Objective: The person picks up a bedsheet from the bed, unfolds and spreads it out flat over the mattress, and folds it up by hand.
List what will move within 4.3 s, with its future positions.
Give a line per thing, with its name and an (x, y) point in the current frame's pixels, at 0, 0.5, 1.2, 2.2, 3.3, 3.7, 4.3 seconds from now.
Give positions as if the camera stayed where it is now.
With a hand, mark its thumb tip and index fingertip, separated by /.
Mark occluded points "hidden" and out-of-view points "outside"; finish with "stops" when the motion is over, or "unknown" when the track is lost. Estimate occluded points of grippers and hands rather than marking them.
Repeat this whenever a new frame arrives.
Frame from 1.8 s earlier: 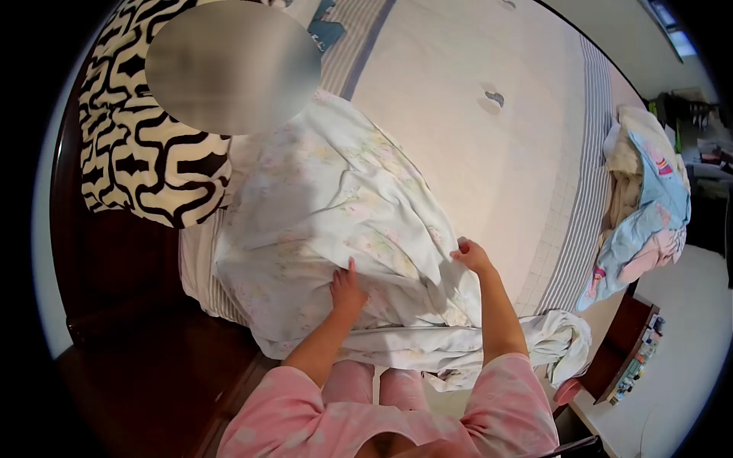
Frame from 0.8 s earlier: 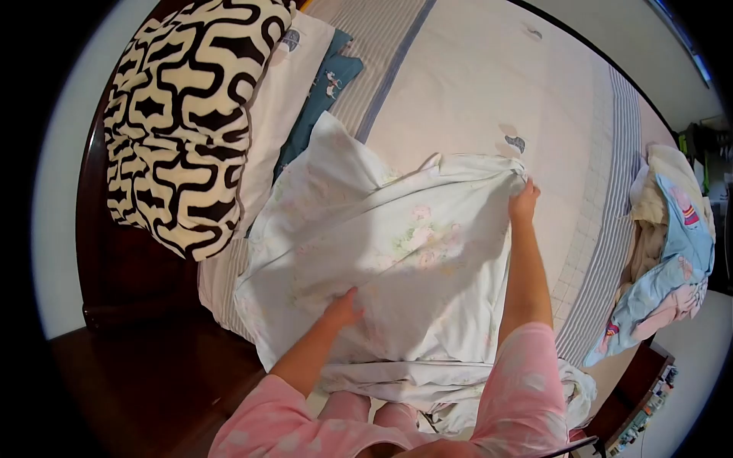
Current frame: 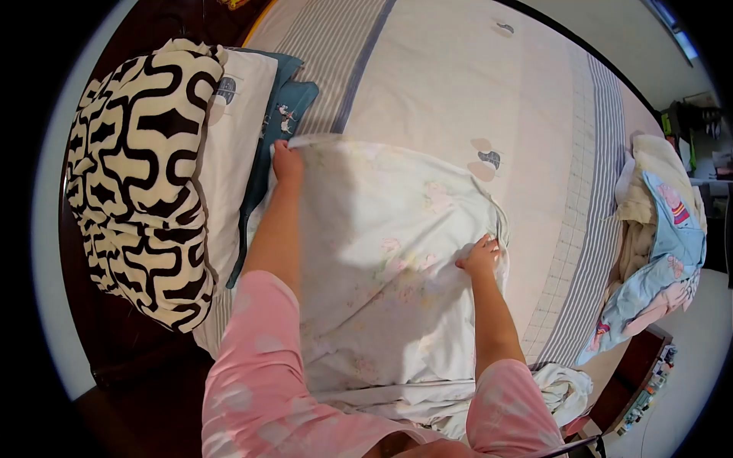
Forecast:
white floral bedsheet: (389, 281) (381, 278) (428, 352) (442, 423) (418, 443) outside outside
left hand: (295, 146)/(287, 140) (437, 302)/(441, 267) (438, 329)/(448, 302) (426, 371)/(433, 366) (429, 411)/(445, 401) (455, 400)/(454, 395) outside
right hand: (460, 264)/(490, 237) (460, 266)/(491, 237) (497, 351)/(504, 347) (515, 453)/(519, 451) (525, 448)/(529, 442) unknown

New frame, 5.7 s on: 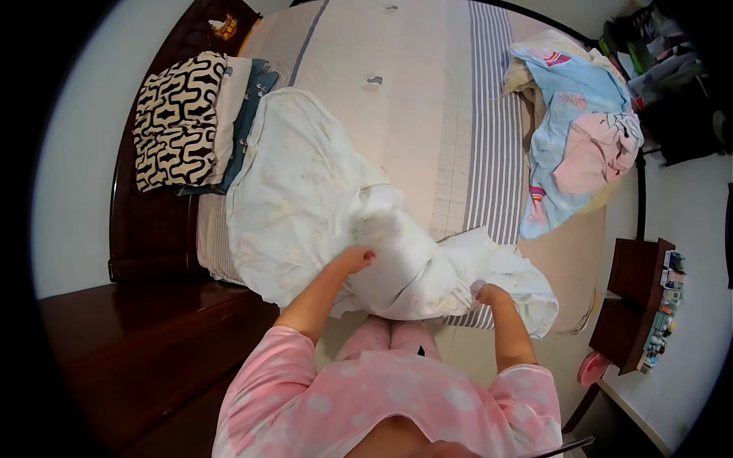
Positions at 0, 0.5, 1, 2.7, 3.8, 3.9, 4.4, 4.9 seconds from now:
white floral bedsheet: (361, 235) (356, 211) (334, 204) (385, 196) (375, 182) (382, 179) (400, 153) (404, 167)
left hand: (370, 265)/(373, 258) (391, 226)/(382, 219) (373, 228)/(375, 221) (358, 83)/(352, 80) (410, 134)/(415, 129) (395, 130)/(397, 126) (368, 69)/(364, 65) (402, 154)/(395, 135)
right hand: (476, 295)/(476, 295) (438, 253)/(438, 251) (385, 204)/(378, 210) (549, 272)/(552, 271) (511, 175)/(515, 176) (547, 166)/(547, 171) (535, 123)/(531, 126) (497, 137)/(515, 129)

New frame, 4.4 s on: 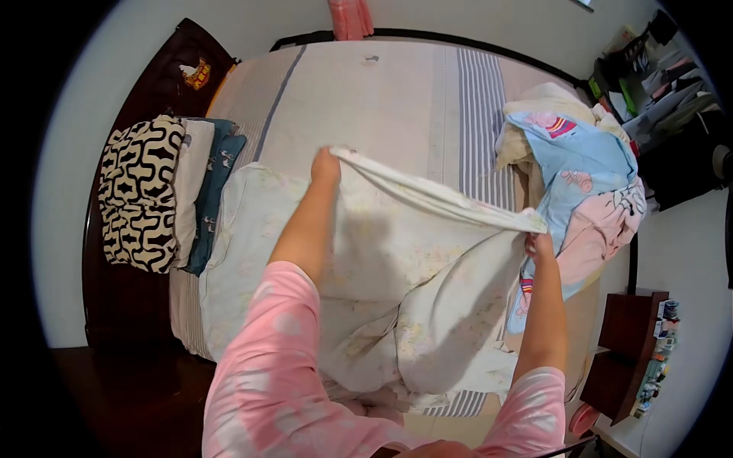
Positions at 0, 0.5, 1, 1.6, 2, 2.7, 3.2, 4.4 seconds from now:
white floral bedsheet: (372, 269) (379, 273) (391, 283) (404, 302) (413, 325) (384, 308) (372, 307) (342, 372)
left hand: (335, 155)/(331, 148) (377, 256)/(369, 234) (404, 328)/(400, 317) (375, 316)/(376, 311) (421, 354)/(418, 348) (365, 331)/(372, 328) (359, 332)/(365, 329) (403, 390)/(409, 391)
right hand: (534, 221)/(529, 223) (487, 229)/(508, 218) (475, 334)/(489, 331) (462, 359)/(467, 356) (429, 364)/(430, 354) (421, 379)/(420, 375) (432, 331)/(431, 331) (462, 428)/(472, 416)

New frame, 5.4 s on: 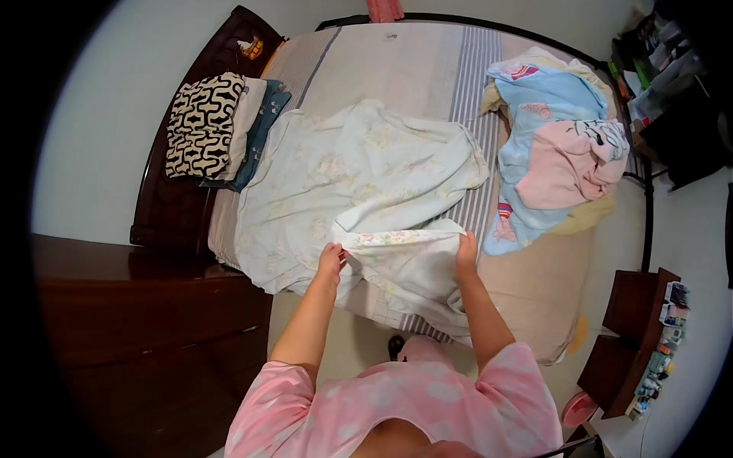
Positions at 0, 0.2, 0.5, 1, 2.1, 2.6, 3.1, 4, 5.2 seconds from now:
white floral bedsheet: (349, 200) (345, 216) (321, 264) (294, 282) (314, 330) (404, 339) (432, 386) outside (590, 418)
left hand: (340, 243)/(342, 244) (385, 271)/(386, 269) (384, 307)/(388, 297) (344, 327)/(347, 312) (418, 370)/(428, 356) (452, 418)/(455, 404) (477, 456)/(476, 441) (591, 450)/(593, 444) (624, 419)/(629, 405)
right hand: (461, 235)/(458, 236) (461, 272)/(458, 269) (396, 351)/(392, 343) (393, 331)/(397, 318) (438, 371)/(443, 347) (474, 328)/(468, 318) (481, 389)/(484, 384) (648, 418)/(649, 419) (605, 388)/(612, 379)

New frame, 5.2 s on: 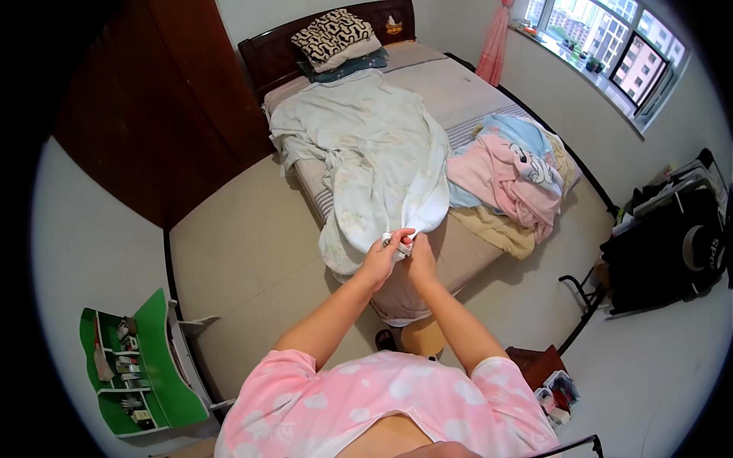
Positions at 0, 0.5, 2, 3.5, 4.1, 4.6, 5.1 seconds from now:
white floral bedsheet: (366, 155) (352, 139) (456, 124) (415, 165) (415, 165) (379, 172) (392, 164)
left hand: (397, 232)/(412, 234) (303, 218)/(316, 213) (519, 155)/(522, 159) (409, 227)/(411, 225) (285, 300)/(286, 296) (267, 285)/(269, 281) (283, 252)/(286, 251)
right hand: (405, 252)/(414, 239) (452, 202)/(453, 203) (527, 103)/(521, 99) (462, 195)/(458, 195) (346, 243)/(345, 244) (344, 250)/(343, 251) (342, 254)/(351, 248)

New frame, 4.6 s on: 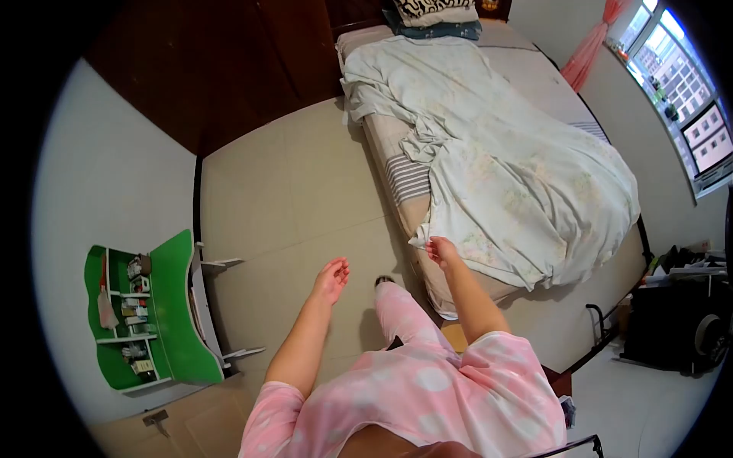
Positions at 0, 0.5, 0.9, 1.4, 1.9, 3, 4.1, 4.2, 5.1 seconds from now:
white floral bedsheet: (493, 166) (482, 150) (493, 146) (502, 127) (499, 132) (486, 139) (483, 154) (486, 159) (490, 159)
left hand: (340, 264)/(342, 260) (355, 220)/(358, 221) (381, 193)/(383, 195) (447, 213)/(446, 204) (430, 265)/(463, 240) (435, 190)/(446, 198) (425, 275)/(452, 262) (420, 302)/(457, 293) (465, 252)/(466, 264)
right hand: (431, 238)/(429, 238) (412, 232)/(421, 227) (447, 231)/(449, 229) (484, 239)/(494, 236) (484, 281)/(499, 280) (403, 229)/(449, 222) (453, 315)/(458, 317) (450, 319)/(455, 320) (433, 278)/(459, 288)

